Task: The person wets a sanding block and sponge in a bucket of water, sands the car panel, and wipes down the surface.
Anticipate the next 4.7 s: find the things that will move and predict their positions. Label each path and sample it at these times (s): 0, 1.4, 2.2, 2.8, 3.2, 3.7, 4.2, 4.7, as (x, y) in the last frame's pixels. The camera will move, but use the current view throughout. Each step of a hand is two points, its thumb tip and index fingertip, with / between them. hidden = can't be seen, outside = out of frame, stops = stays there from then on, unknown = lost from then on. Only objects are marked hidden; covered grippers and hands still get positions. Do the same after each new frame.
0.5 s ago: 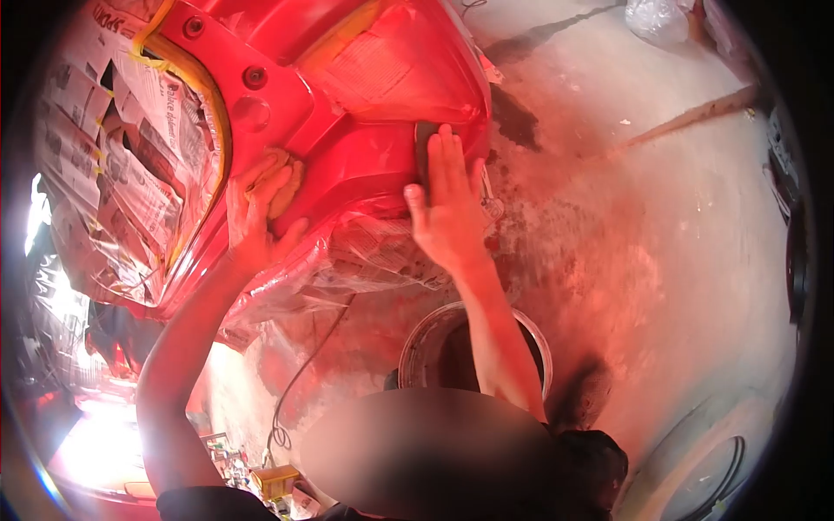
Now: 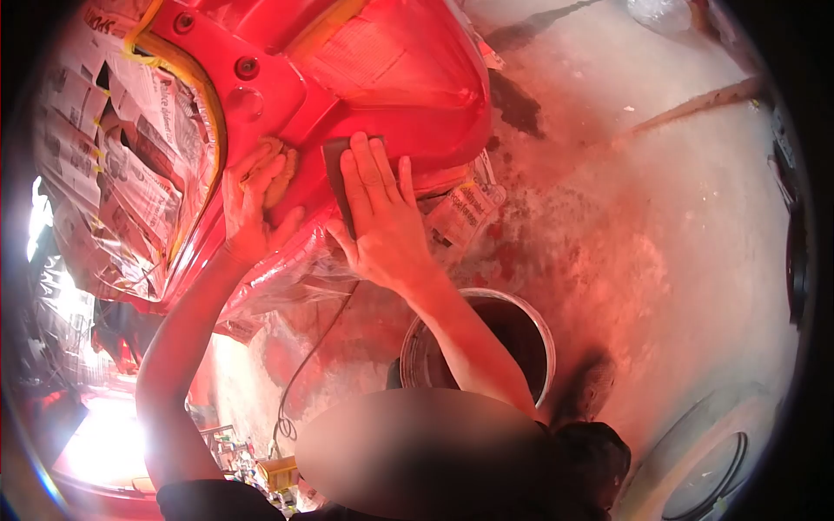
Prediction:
dark sanding block: (349, 180) (322, 180) (323, 173) (359, 184) (305, 212) (322, 180) (426, 144) (414, 177)
left hand: (298, 203)/(280, 157) (297, 204)/(275, 158) (298, 203)/(279, 156) (295, 205)/(267, 154) (275, 196)/(257, 154) (266, 195)/(256, 156) (270, 195)/(258, 154) (273, 194)/(262, 149)
right hand: (340, 216)/(363, 151) (319, 209)/(325, 150) (335, 198)/(349, 139) (350, 216)/(351, 156) (315, 218)/(314, 163) (322, 202)/(329, 151) (389, 170)/(427, 131) (385, 191)/(428, 159)

